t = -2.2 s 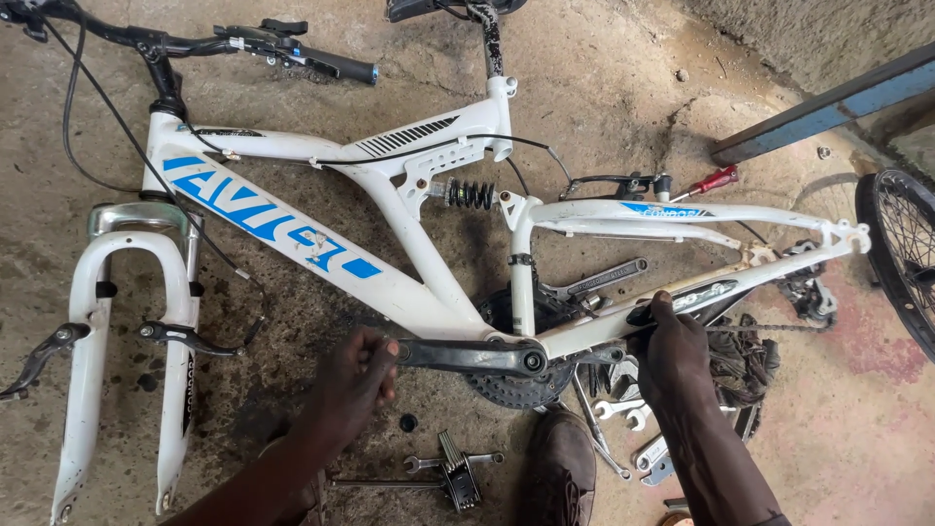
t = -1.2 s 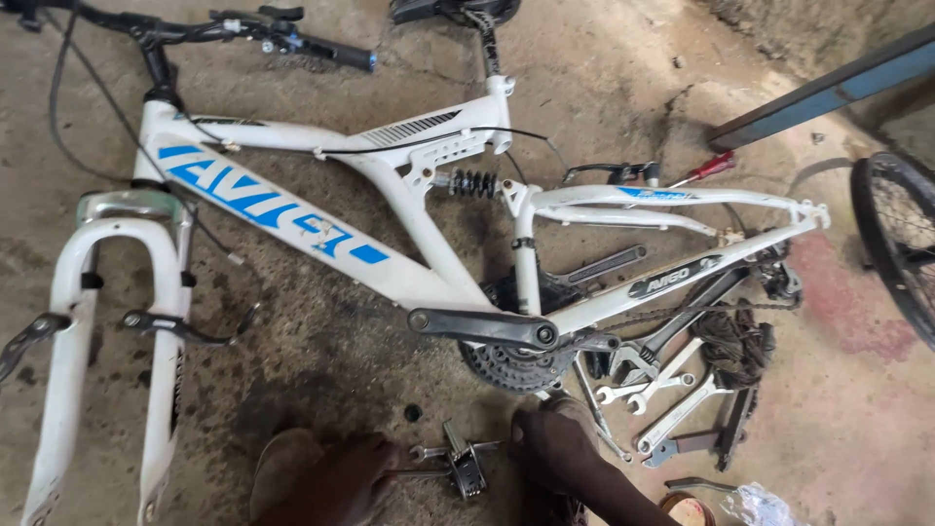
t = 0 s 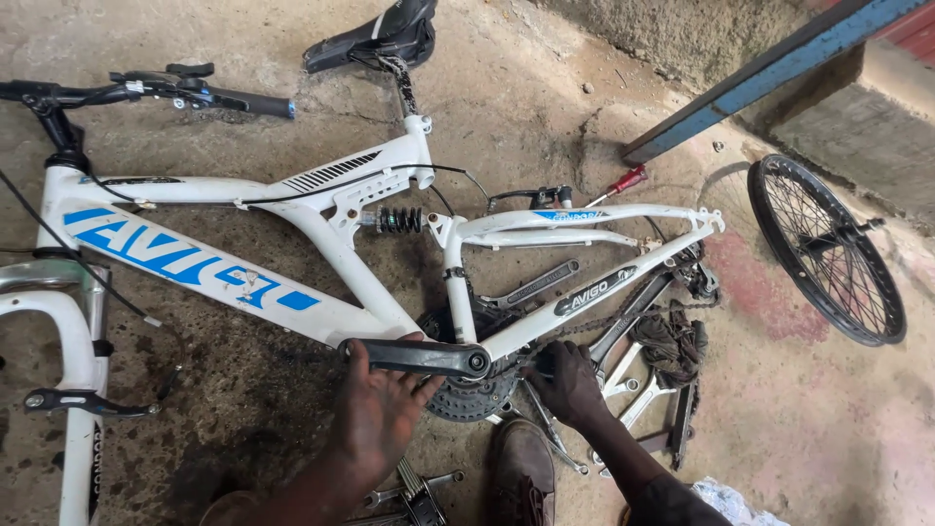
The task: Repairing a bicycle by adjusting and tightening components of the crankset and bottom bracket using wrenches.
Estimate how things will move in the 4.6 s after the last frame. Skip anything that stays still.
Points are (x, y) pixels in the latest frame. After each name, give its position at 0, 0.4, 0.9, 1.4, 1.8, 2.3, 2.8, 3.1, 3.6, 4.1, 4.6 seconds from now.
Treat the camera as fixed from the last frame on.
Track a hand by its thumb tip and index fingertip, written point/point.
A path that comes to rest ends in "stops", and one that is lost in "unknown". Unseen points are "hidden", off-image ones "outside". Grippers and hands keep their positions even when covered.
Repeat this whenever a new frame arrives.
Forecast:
crank puller with flat handle: hidden (541, 360) (628, 345) (583, 410) (494, 438) (482, 440) (478, 413) (484, 408) (468, 396) (495, 392) (509, 336)
dark grey crank arm: (415, 357) (419, 363) (409, 367) (413, 373) (413, 373) (413, 373) (390, 376) (406, 375) (407, 374) (407, 374) (371, 368)
left hand: (351, 346)/(412, 343) (338, 355)/(413, 350) (332, 360)/(406, 352) (464, 437)/(473, 417) (455, 439)/(474, 421) (459, 445)/(468, 415) (460, 394)/(481, 361) (459, 393)/(474, 348) (439, 395)/(428, 350) (435, 394)/(428, 345) (479, 396)/(484, 369)
right hand: (524, 370)/(547, 356) (539, 349)/(551, 363) (620, 356)/(631, 379) (602, 400)/(595, 455) (510, 458)/(512, 506) (483, 461)/(482, 509) (479, 417)/(460, 453) (489, 411)/(465, 445) (478, 396)/(452, 436) (498, 384)/(505, 435) (507, 289)/(511, 282)

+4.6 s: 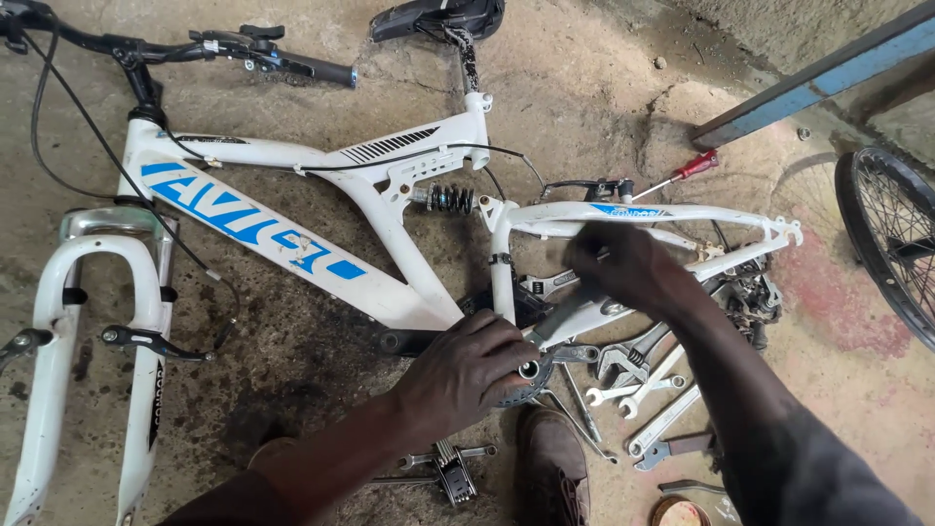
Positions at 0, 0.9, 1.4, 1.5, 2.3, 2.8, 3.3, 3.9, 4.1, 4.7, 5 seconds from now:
crank puller with flat handle: (558, 321) (498, 374) (529, 384) (536, 376) (597, 337) (610, 355) (609, 360) (580, 373) (565, 376) (517, 395) (522, 400)
dark grey crank arm: (438, 345) (457, 353) stops
small crank nut: hidden hidden hidden hidden (513, 353) (507, 350) (499, 347) (454, 378) (442, 386) (394, 419) (394, 419)
left hand: (524, 379)/(532, 352) (527, 347)/(507, 317) (530, 376)/(512, 343) (513, 369)/(506, 339) (497, 361)/(506, 341) (500, 341)/(505, 337) (496, 370)/(498, 366) (456, 441)/(457, 433) (496, 425)/(490, 381) (510, 445)/(499, 453) (503, 434)/(501, 402)
right hand: (562, 275)/(566, 268) (507, 414)/(499, 420) (501, 411)/(519, 424) (513, 396)/(534, 419) (587, 335)/(582, 347) (605, 349)/(594, 364) (603, 352)/(591, 367) (568, 369)/(558, 376) (559, 371)/(551, 387) (530, 400)/(533, 364) (529, 411)/(519, 387)

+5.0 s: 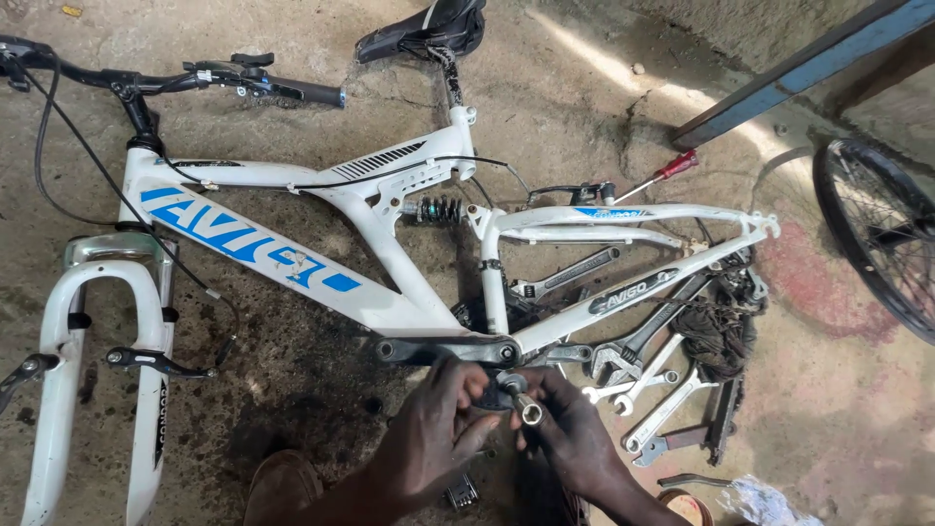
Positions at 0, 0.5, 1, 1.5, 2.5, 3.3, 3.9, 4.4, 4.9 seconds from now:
crank puller with flat handle: (511, 397) (485, 371) (550, 311) (556, 345) (526, 324) (536, 324) (508, 328) (513, 336) (509, 341)
dark grey crank arm: (446, 349) hidden hidden hidden (456, 328) (459, 332) (408, 336) stops
left hand: (493, 430)/(490, 399) (452, 407)/(472, 391) (524, 354)/(521, 316) (534, 380)/(528, 337) (413, 331)/(427, 303) (408, 344)/(424, 303) (487, 354)/(491, 320) (485, 347)/(490, 325) (480, 349)/(499, 324)
right hand: (520, 408)/(509, 386) (486, 409)/(489, 432) (580, 326)/(574, 362) (575, 352)/(564, 408) (506, 327)/(526, 338) (523, 316)/(517, 330) (516, 341)/(519, 319) (517, 343)/(514, 332) (510, 346)/(512, 334)

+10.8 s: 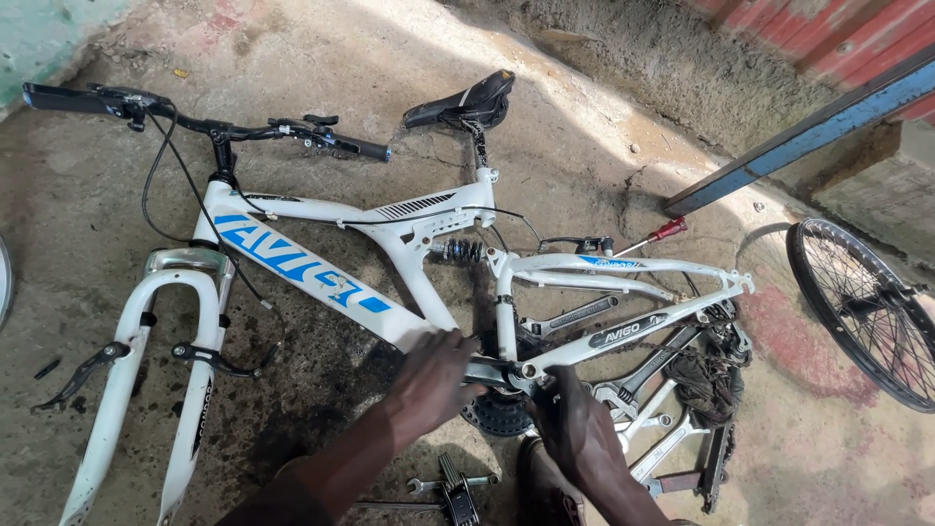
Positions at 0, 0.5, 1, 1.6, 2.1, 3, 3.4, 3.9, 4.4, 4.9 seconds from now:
crank puller with flat handle: (523, 381) (493, 409) (505, 396) (511, 422) (553, 390) (498, 359) (491, 337) (550, 355) (489, 387) (476, 380)
dark grey crank arm: (476, 368) (470, 370) (440, 365) (436, 363) (435, 362) (469, 358) (482, 369) (471, 362) stops
left hand: (476, 387)/(469, 351) (463, 391)/(459, 352) (494, 375)/(508, 358) (497, 376)/(520, 360) (505, 372)/(521, 363) (459, 353)/(455, 319) (472, 357)/(463, 347) (472, 376)/(450, 355) (397, 330)/(417, 331) (432, 391)/(422, 385)
right hand: (524, 399)/(544, 378) (482, 456)/(496, 440) (486, 418)/(482, 423) (520, 444)/(502, 433) (553, 396)/(557, 427) (462, 372)/(497, 318) (500, 312)/(499, 291) (563, 333)/(568, 331) (445, 448)/(453, 371) (486, 443)/(478, 418)

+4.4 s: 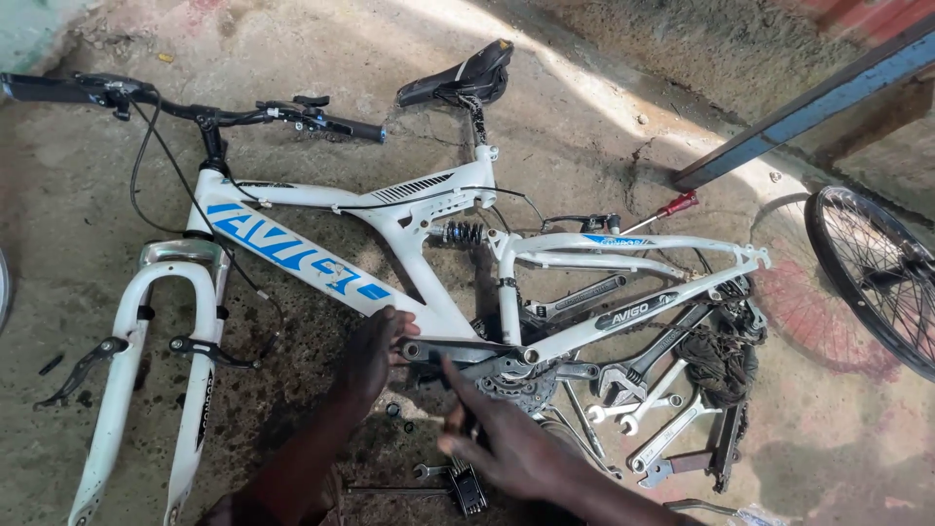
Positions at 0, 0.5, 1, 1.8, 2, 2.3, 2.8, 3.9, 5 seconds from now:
crank puller with flat handle: (488, 374) (477, 367) (519, 311) (490, 395) (477, 358) (483, 328) (554, 339) (490, 395) (465, 346)
dark grey crank arm: (460, 352) (467, 353) (467, 353) (467, 353) (472, 352) (451, 343) (451, 343) (464, 348) (473, 338)
left hand: (395, 318)/(416, 318) (432, 379)/(422, 373) (499, 282)/(498, 271) (452, 388)/(453, 338) (452, 386)/(461, 349) (459, 319)/(464, 304) (520, 320)/(542, 322) (473, 426)/(464, 356) (447, 331)/(451, 322)
right hand: (443, 437)/(452, 359) (486, 430)/(478, 406) (574, 331)/(550, 316) (479, 402)/(471, 424) (464, 374)/(450, 387) (512, 410)/(496, 423) (560, 346)/(570, 322) (485, 392)/(478, 412) (490, 381)/(508, 331)

